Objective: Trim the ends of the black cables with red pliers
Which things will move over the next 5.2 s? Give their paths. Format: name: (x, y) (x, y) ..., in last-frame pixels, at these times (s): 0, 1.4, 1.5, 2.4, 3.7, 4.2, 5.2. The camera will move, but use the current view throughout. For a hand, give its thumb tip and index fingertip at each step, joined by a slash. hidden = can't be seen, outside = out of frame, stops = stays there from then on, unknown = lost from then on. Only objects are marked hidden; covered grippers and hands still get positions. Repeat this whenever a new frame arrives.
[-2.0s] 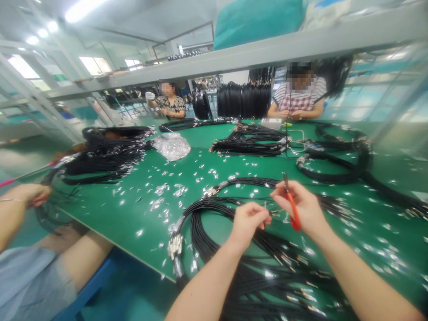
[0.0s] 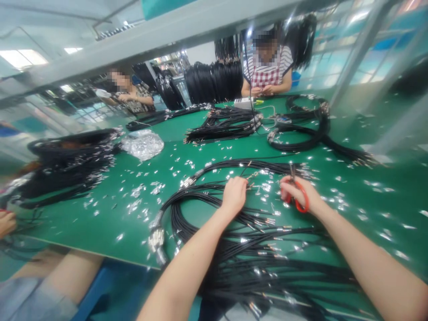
red-handled scissors: (298, 190) (254, 170) (253, 170) (250, 178) (246, 191) (253, 184) (249, 197)
black cable: hidden (236, 180) (236, 179) (233, 181) (228, 176) (220, 174) (234, 206)
left hand: (244, 184)/(248, 185) (237, 181)/(238, 187) (236, 180)/(238, 184) (234, 179)/(234, 186) (226, 175)/(227, 178) (219, 172)/(220, 177) (236, 203)/(239, 204)
right hand: (281, 184)/(281, 184) (236, 169)/(239, 162) (235, 169)/(239, 162) (234, 172)/(236, 173) (233, 185)/(234, 179) (241, 175)/(240, 168) (246, 199)/(241, 202)

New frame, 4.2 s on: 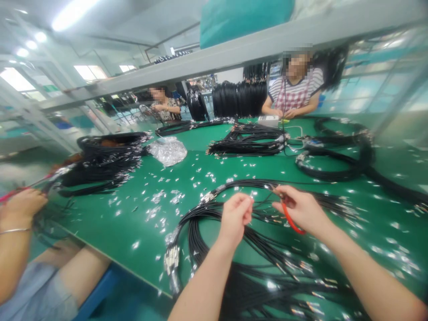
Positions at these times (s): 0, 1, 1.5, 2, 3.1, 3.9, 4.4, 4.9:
red-handled scissors: (289, 217) (283, 231) (291, 247) (298, 236) (257, 216) (278, 225) (282, 227) (329, 232)
black cable: (253, 200) (264, 239) (274, 225) (258, 200) (247, 198) (250, 201) (253, 202) (282, 220)
left hand: (253, 197)/(252, 202) (266, 236)/(269, 237) (280, 241)/(276, 244) (254, 202)/(255, 204) (246, 197)/(247, 196) (249, 198)/(249, 201) (253, 203)/(249, 206) (277, 236)/(286, 233)
right hand: (274, 202)/(272, 194) (280, 233)/(272, 236) (279, 238)/(282, 232) (278, 229)/(282, 219) (244, 210)/(254, 204) (261, 217)/(263, 231) (265, 213)/(264, 232) (301, 220)/(309, 209)

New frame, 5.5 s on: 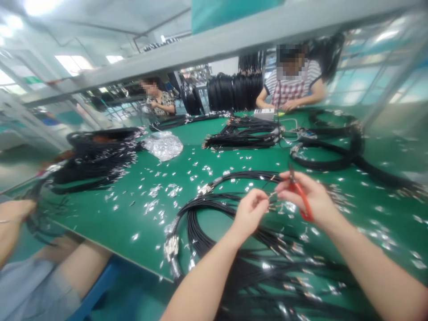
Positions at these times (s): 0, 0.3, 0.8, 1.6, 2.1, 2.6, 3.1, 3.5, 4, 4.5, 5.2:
red-handled scissors: (301, 196) (280, 193) (278, 188) (276, 196) (269, 205) (267, 206) (275, 201) (267, 196) (269, 208) (280, 210) (251, 196)
black cable: (271, 196) (264, 195) (260, 191) (259, 194) (249, 185) (249, 187) (243, 183) (253, 199) (255, 210) (249, 188) (237, 181)
left hand: (266, 202)/(267, 201) (265, 197)/(265, 202) (259, 192)/(259, 199) (260, 193)/(258, 200) (247, 184)/(246, 189) (248, 184)/(247, 190) (245, 183)/(243, 189) (259, 196)/(252, 203) (259, 210)/(258, 213) (247, 190)/(250, 193) (236, 185)/(239, 184)
right hand: (280, 191)/(281, 177) (264, 187)/(263, 178) (263, 185)/(263, 177) (261, 190)/(262, 189) (259, 198)/(261, 188) (255, 199)/(258, 191) (262, 191)/(262, 186) (259, 198)/(252, 199) (264, 209)/(259, 212) (266, 211)/(268, 203) (234, 192)/(239, 187)

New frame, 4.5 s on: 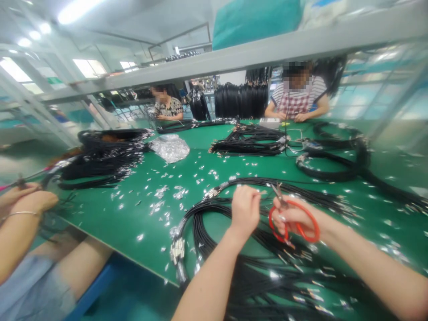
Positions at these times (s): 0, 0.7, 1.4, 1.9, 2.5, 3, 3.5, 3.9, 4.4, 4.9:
red-handled scissors: (293, 217) (263, 201) (264, 198) (281, 211) (294, 215) (338, 208) (334, 205) (315, 203) (290, 196) (289, 195)
black cable: (260, 193) (249, 186) (251, 187) (252, 192) (258, 193) (287, 217) hidden hidden hidden hidden
black cable: hidden hidden hidden hidden hidden hidden (299, 216) (288, 206) (274, 200) (271, 197)
left hand: (258, 195)/(261, 198) (248, 190)/(251, 189) (250, 188)/(252, 192) (250, 189)/(251, 195) (256, 196)/(255, 200) (285, 235)/(293, 231) (295, 236)/(297, 237) (282, 216)/(282, 214) (275, 201)/(273, 209) (271, 197)/(269, 204)
right hand: (279, 216)/(280, 209) (246, 196)/(251, 191) (247, 192)/(257, 187) (262, 206)/(266, 217) (274, 205)/(276, 218) (320, 206)/(312, 190) (316, 194)/(313, 183) (295, 200)/(294, 189) (273, 193)/(274, 186) (273, 189)/(275, 183)

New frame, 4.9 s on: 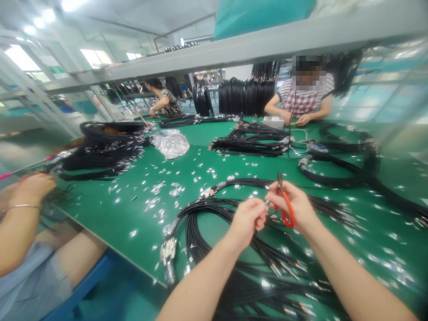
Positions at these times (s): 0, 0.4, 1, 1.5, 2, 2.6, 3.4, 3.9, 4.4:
red-handled scissors: (286, 203) (284, 204) (281, 206) (276, 219) (276, 222) (276, 210) (304, 226) (281, 219) (274, 217)
black cable: (267, 204) (265, 203) (263, 205) (258, 197) (257, 198) (261, 212) (281, 231) (257, 200) (254, 198)
left hand: (267, 204)/(264, 211) (265, 206)/(266, 209) (265, 205)/(262, 211) (257, 197)/(255, 202) (257, 198)/(255, 203) (267, 209)/(261, 214) (278, 229)/(276, 230) (257, 203)/(252, 204) (249, 192)/(251, 191)
right hand: (269, 195)/(272, 189) (268, 195)/(271, 190) (266, 198)/(269, 196) (261, 209)/(260, 200) (259, 210)/(259, 202) (269, 210)/(258, 209) (279, 238)/(282, 226) (260, 208)/(267, 204) (258, 203)/(263, 203)

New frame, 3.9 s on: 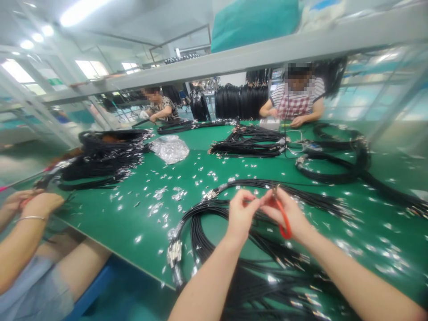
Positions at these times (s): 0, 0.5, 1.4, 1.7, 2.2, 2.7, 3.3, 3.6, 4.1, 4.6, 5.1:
red-handled scissors: (282, 214) (276, 213) (289, 211) (280, 217) (293, 215) (358, 230) (314, 217) (297, 206) (289, 201) (290, 206) (289, 207)
black cable: hidden hidden hidden hidden hidden (292, 253) (285, 208) (273, 205) (269, 202) (271, 206) (270, 206)
left hand: (260, 201)/(254, 201) (251, 190)/(253, 190) (252, 191)/(252, 196) (252, 192)/(252, 197) (253, 195)/(255, 197) (294, 253)/(290, 251) (281, 215)/(282, 215) (274, 209)/(273, 215) (272, 204)/(267, 208) (271, 209)/(269, 215) (271, 207)/(267, 213)
right hand: (263, 204)/(268, 200) (260, 201)/(265, 201) (266, 200)/(266, 203) (258, 211)/(270, 222) (271, 200)/(275, 213) (324, 219)/(327, 209) (289, 205)/(288, 196) (273, 198)/(276, 193) (271, 194)/(275, 193) (271, 197)/(273, 198) (271, 199)/(274, 200)

